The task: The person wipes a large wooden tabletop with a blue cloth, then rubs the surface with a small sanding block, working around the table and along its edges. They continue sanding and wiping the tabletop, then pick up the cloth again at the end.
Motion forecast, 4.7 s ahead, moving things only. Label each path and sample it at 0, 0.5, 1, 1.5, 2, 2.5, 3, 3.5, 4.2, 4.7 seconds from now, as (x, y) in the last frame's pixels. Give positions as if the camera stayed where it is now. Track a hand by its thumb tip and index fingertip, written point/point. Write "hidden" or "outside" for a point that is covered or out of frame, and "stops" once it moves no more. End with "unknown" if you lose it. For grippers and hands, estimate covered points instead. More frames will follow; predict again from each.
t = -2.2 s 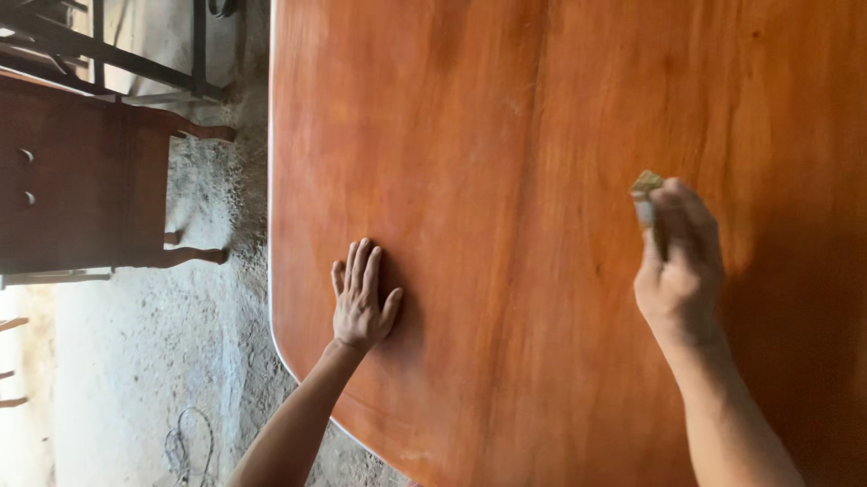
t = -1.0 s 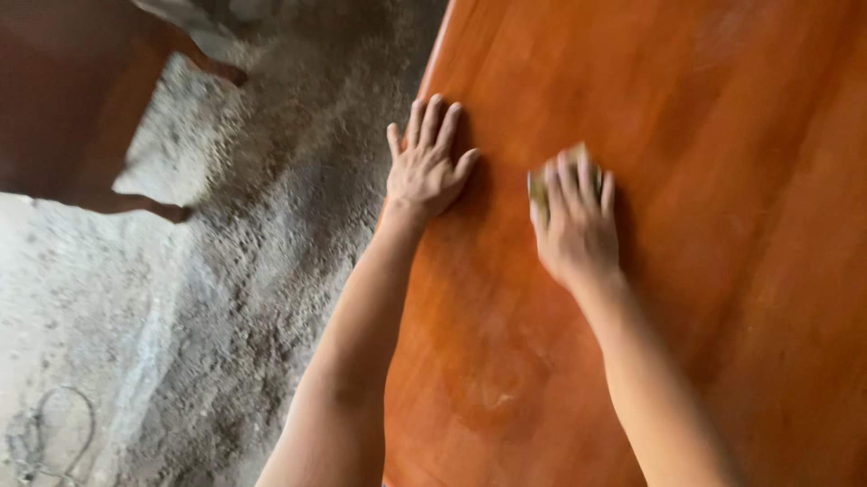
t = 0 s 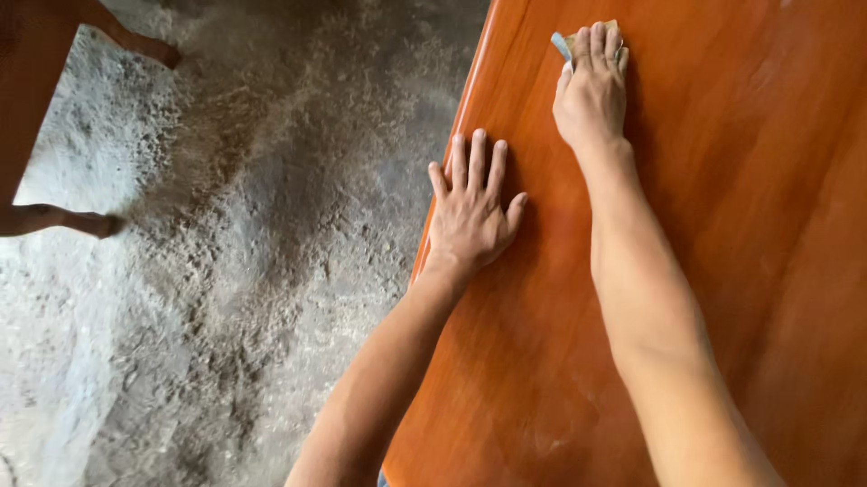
small folded piece of sandpaper: (580, 45) (554, 129) (563, 97) (659, 29) (577, 53) (548, 106) (576, 90) (538, 137) (583, 54) (574, 339)
left hand: (521, 193)/(495, 138) (524, 201)/(497, 143) (521, 196)/(496, 141) (522, 198)/(497, 142) (520, 197)/(495, 140) (520, 199)/(495, 142) (521, 199)/(496, 143) (522, 202)/(497, 144) (520, 201)/(500, 147) (361, 249)/(348, 247)
right hand: (564, 71)/(583, 34) (555, 130)/(560, 97) (565, 112)/(572, 77) (698, 16)/(671, 48) (566, 99)/(578, 63) (549, 125)/(560, 86) (567, 114)/(566, 84) (539, 155)/(540, 115) (562, 66)/(586, 30) (555, 329)/(585, 320)

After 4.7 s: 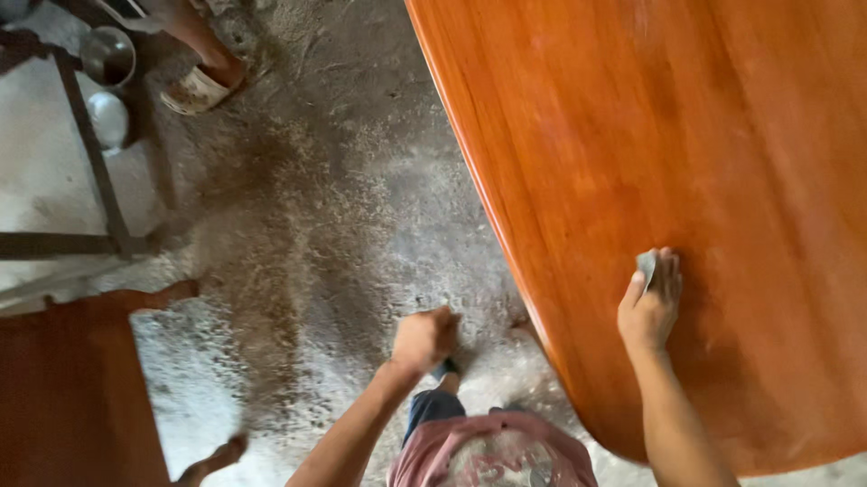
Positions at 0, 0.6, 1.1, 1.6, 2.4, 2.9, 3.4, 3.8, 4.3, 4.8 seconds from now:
small folded piece of sandpaper: (650, 269) (634, 289) (568, 261) (501, 141) (517, 164) (529, 146) (492, 109) (525, 182) (495, 90) (494, 150)
left hand: (458, 320)/(447, 325) (512, 245)/(542, 208) (536, 23)/outside (573, 20)/outside (565, 27)/outside stops
right hand: (632, 272)/(646, 250) (628, 293)/(640, 278) (577, 260)/(603, 258) (488, 124)/(510, 137) (484, 133)/(512, 117) (506, 130)/(537, 140) (516, 162)/(529, 165) (521, 210)/(532, 228) (524, 157)/(528, 162) (527, 215)/(525, 198)

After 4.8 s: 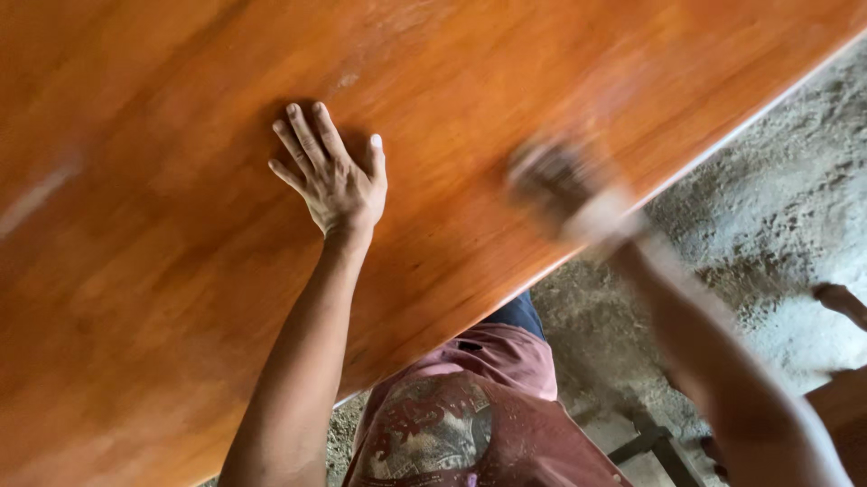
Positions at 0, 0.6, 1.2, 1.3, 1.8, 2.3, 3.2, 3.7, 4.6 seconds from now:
small folded piece of sandpaper: (542, 169) (638, 91) (622, 122) (619, 128) (604, 156) (677, 68) (814, 54) (543, 174) (562, 126)
right hand: (643, 102)/(597, 109) (699, 82)/(674, 69) (768, 8)/(751, 3) outside (656, 143)/(641, 132) (646, 89)/(627, 70) (782, 49)/(784, 46) (607, 175)/(593, 149) (499, 173)/(557, 126)

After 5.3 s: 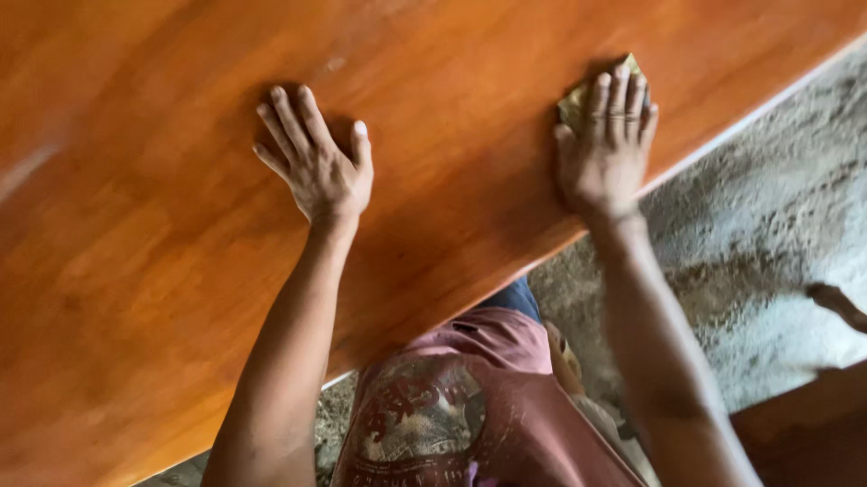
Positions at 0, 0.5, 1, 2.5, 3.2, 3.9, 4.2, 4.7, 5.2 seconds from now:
small folded piece of sandpaper: (601, 95) (570, 106) (493, 147) (521, 118) (540, 116) (532, 109) (515, 119) (587, 78) (519, 145)
left hand: (361, 124)/(299, 90) (361, 127)/(300, 89) (360, 123)/(299, 89) (537, 158)/(553, 120) (564, 151)/(580, 117) (534, 163)/(557, 123) (535, 161)/(555, 127) (585, 131)/(601, 99) (538, 162)/(545, 129)
right hand: (556, 134)/(598, 89) (544, 137)/(571, 98) (543, 155)/(537, 142) (634, 88)/(680, 35) (644, 89)/(683, 42) (649, 88)/(681, 40) (653, 81)/(686, 39) (655, 78)/(690, 32) (651, 84)/(685, 39)

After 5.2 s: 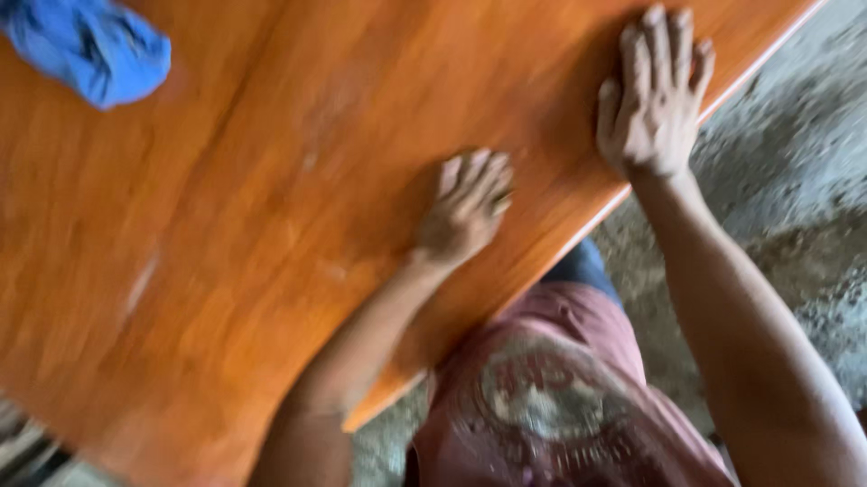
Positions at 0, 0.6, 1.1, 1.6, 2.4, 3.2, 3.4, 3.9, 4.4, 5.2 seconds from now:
small folded piece of sandpaper: (485, 183) (478, 179) (543, 102) (222, 331) (478, 285) (538, 151) (616, 86) (455, 259) (670, 98) (592, 88)
left hand: (507, 194)/(506, 162) (508, 190)/(517, 154) (547, 141)/(553, 103) (275, 315)/(264, 298) (453, 288)/(447, 276) (389, 203)/(338, 186) stops
right hand: (609, 89)/(633, 35) (606, 89)/(634, 30) (613, 89)/(636, 32) (593, 88)/(638, 25) (529, 287)/(532, 258) (571, 127)/(535, 124) (541, 171)/(527, 152) (482, 283)/(467, 267) (712, 84)/(703, 84) (599, 96)/(566, 102)

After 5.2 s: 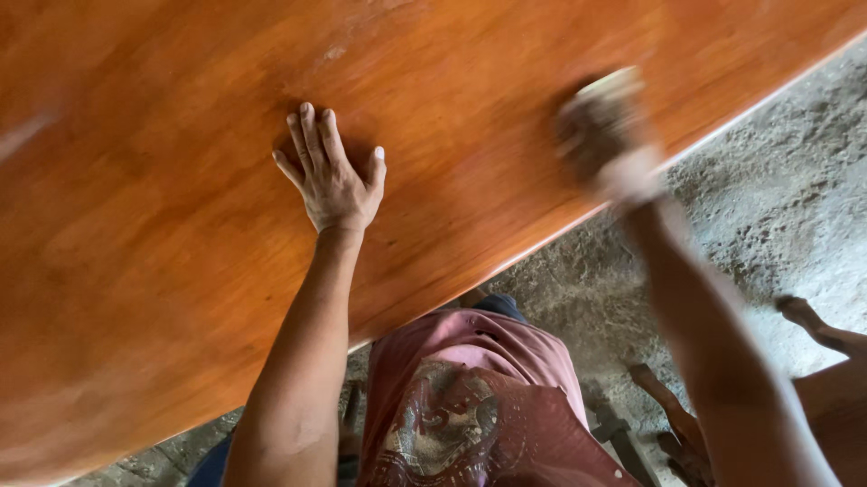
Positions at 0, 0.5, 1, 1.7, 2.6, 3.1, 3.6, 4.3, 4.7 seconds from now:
small folded piece of sandpaper: (606, 95) (684, 51) (804, 32) (575, 121) (633, 107) (698, 81) (761, 55) (700, 71) (697, 78)
left hand: (378, 150)/(323, 111) (377, 149)/(324, 113) (379, 148)/(324, 111) (379, 150)/(324, 111) (378, 152)/(324, 112) (377, 152)/(324, 115) (368, 147)/(322, 111) (558, 163)/(557, 106) (496, 195)/(486, 175)
right hand: (609, 104)/(578, 101) (632, 74)/(596, 69) (727, 39)/(747, 14) (561, 143)/(552, 139) (626, 117)/(614, 108) (764, 32)/(800, 18) (701, 62)/(720, 40) (661, 83)/(679, 51) (650, 85)/(673, 53)

